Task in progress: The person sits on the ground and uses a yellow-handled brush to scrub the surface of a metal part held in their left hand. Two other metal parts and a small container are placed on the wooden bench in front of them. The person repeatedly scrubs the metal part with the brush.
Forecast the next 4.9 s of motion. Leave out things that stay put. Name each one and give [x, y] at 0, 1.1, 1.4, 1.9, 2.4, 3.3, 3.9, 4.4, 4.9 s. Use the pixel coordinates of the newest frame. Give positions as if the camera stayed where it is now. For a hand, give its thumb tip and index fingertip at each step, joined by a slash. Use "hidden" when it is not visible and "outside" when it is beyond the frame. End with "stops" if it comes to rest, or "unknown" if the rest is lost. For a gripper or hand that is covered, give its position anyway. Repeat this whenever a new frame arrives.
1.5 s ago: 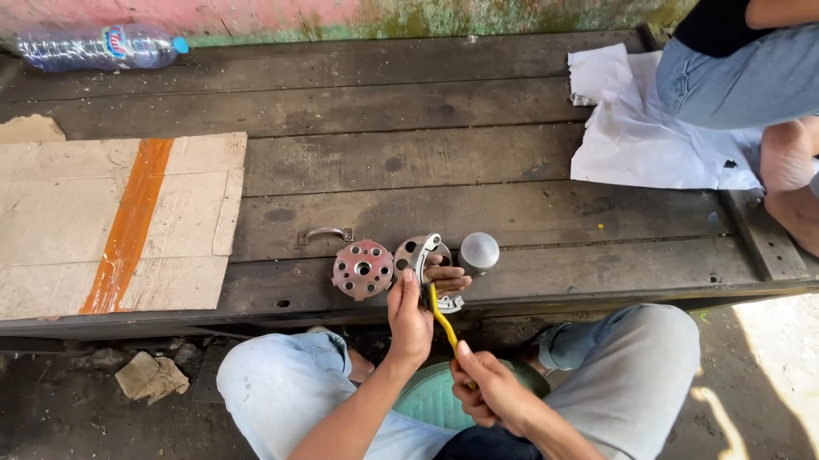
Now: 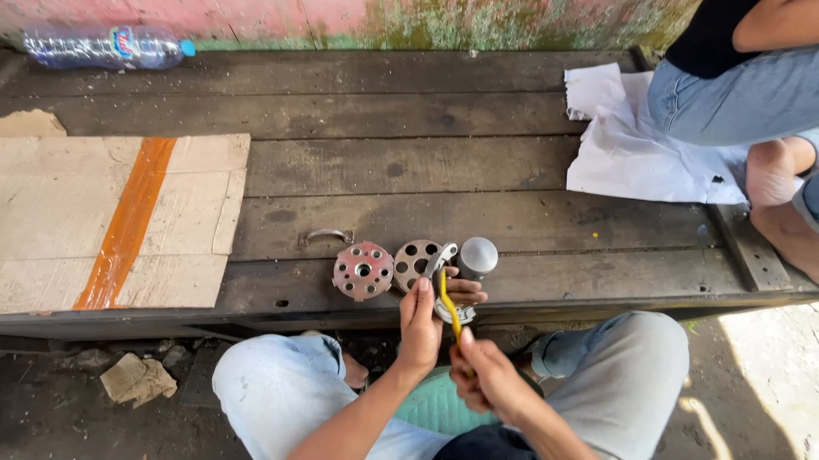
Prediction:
yellow-handled brush: [453, 312] [450, 322] [443, 325] [443, 334] [443, 333] [446, 331] [450, 317] [444, 332] [441, 333]
left hand: [425, 280]/[457, 273] [417, 274]/[450, 269] [415, 277]/[447, 272] [412, 272]/[447, 270] [410, 273]/[445, 271] [416, 283]/[447, 277] [424, 281]/[454, 280] [418, 275]/[450, 277] [412, 272]/[444, 273]
right hand: [463, 327]/[471, 368] [464, 336]/[477, 374] [456, 339]/[465, 377] [455, 349]/[470, 386] [456, 349]/[473, 386] [458, 347]/[472, 386] [463, 332]/[472, 371] [458, 347]/[472, 384] [455, 347]/[468, 385]

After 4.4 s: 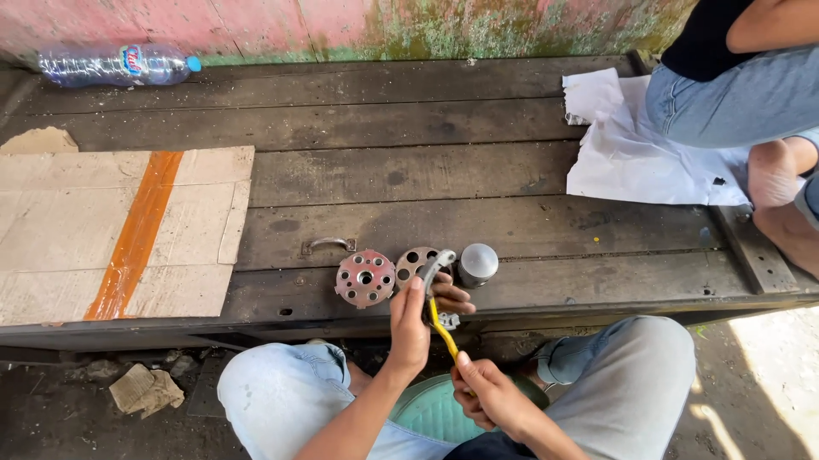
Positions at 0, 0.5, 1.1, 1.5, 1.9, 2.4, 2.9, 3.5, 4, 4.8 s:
curved metal brake shoe: [425, 282] [421, 277] [425, 277] [435, 290] [427, 284] [425, 281] [420, 279] [406, 275] [412, 283] [427, 295]
left hand: [418, 280]/[450, 282] [412, 277]/[444, 277] [416, 276]/[447, 279] [428, 282]/[459, 287] [417, 278]/[450, 282] [417, 275]/[447, 281] [413, 274]/[442, 276] [398, 268]/[428, 270] [407, 275]/[436, 277] [421, 282]/[452, 292]

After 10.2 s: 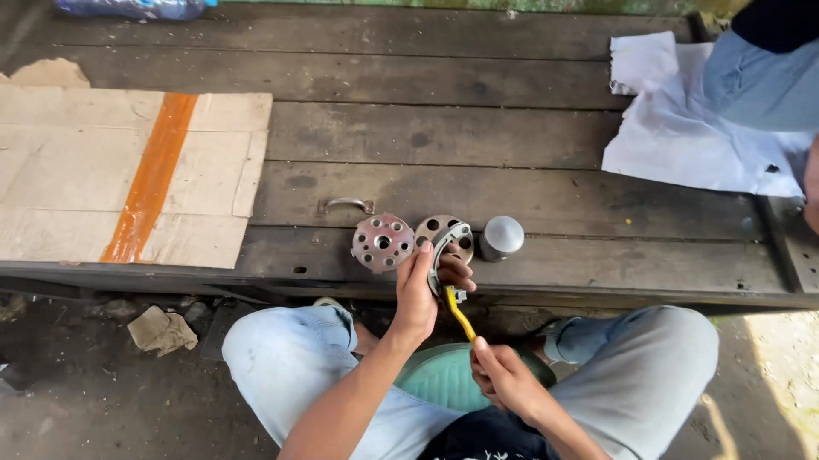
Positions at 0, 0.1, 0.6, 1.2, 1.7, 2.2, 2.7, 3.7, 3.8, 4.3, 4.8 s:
yellow-handled brush: [462, 321] [463, 310] [459, 316] [461, 320] [458, 302] [457, 303] [462, 316] [463, 295] stops
curved metal brake shoe: [434, 256] [448, 261] [432, 256] [435, 253] [445, 248] [443, 250] [438, 255] [446, 247] [451, 249] [450, 247] [455, 256]
left hand: [429, 244]/[459, 253] [441, 248]/[472, 259] [430, 235]/[460, 251] [439, 234]/[467, 257] [446, 232]/[475, 242] [443, 236]/[472, 244] [441, 234]/[469, 252] [440, 251]/[468, 248] [445, 255]/[471, 253] [448, 253]/[470, 253] [450, 256]/[478, 255]
right hand: [477, 337]/[493, 371] [475, 325]/[494, 360] [474, 330]/[495, 364] [478, 338]/[501, 370] [472, 322]/[480, 364] [474, 322]/[484, 364] [480, 336]/[503, 367] [474, 316]/[477, 356] [481, 311]/[482, 352] [479, 319]/[490, 361] [480, 316]/[481, 355]

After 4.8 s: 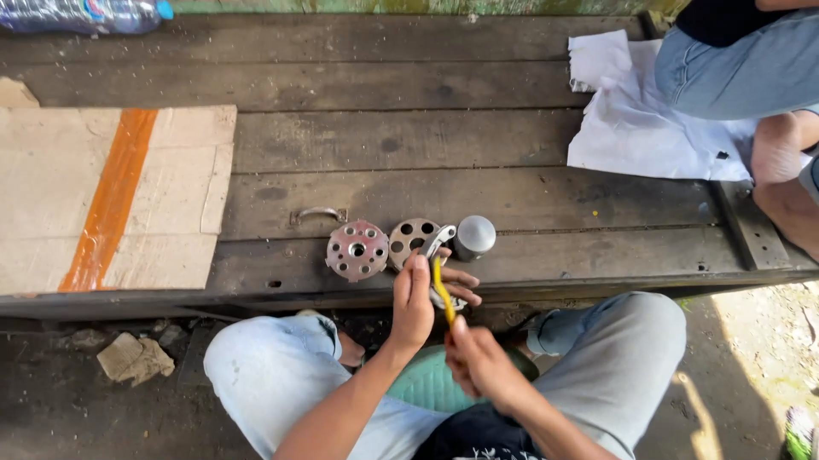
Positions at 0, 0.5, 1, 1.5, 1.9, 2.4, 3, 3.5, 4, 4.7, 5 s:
yellow-handled brush: [445, 298] [435, 316] [444, 311] [435, 322] [448, 307] [463, 304] [465, 315] [478, 288] [470, 312] [472, 292] [467, 304]
curved metal brake shoe: [427, 259] [414, 255] [426, 261] [402, 251] [411, 245] [436, 259] [441, 265] [454, 281] [449, 268] [450, 276] [445, 270]
left hand: [422, 259]/[450, 257] [403, 254]/[437, 255] [407, 250]/[447, 273] [392, 246]/[422, 240] [413, 255]/[433, 247] [441, 269]/[452, 271] [450, 278]/[452, 285] [467, 291]/[462, 289] stops
right hand: [457, 318]/[460, 356] [450, 335]/[469, 368] [459, 330]/[469, 365] [450, 342]/[469, 371] [464, 328]/[482, 358] [474, 323]/[487, 355] [477, 334]/[495, 364] [492, 311]/[507, 343] [483, 329]/[499, 357] [483, 316]/[486, 354] [477, 324]/[481, 363]

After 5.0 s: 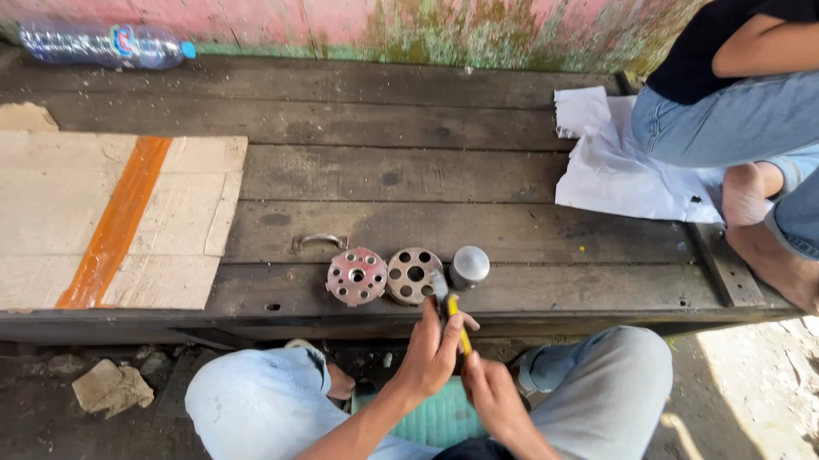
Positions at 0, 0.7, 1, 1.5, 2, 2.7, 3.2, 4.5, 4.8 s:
yellow-handled brush: [462, 333] [431, 340] [435, 339] [434, 334] [441, 327] [444, 331] [439, 323] [448, 329] [459, 327]
curved metal brake shoe: [442, 298] [386, 281] [390, 285] [400, 293] [407, 294] [419, 296] [415, 291] [421, 283] [423, 290]
left hand: [459, 315]/[459, 315] [399, 285]/[409, 286] [402, 289]/[413, 293] [390, 287]/[407, 287] [418, 300]/[427, 303] [432, 305]/[449, 317] [411, 290]/[458, 313] [437, 322]/[442, 296] [451, 340]/[442, 294]
right hand: [471, 354]/[475, 394] [443, 362]/[448, 398] [446, 360]/[449, 398] [448, 357]/[458, 392] [451, 348]/[456, 384] [452, 350]/[459, 386] [450, 343]/[455, 379] [460, 350]/[470, 394] [474, 351]/[485, 395]

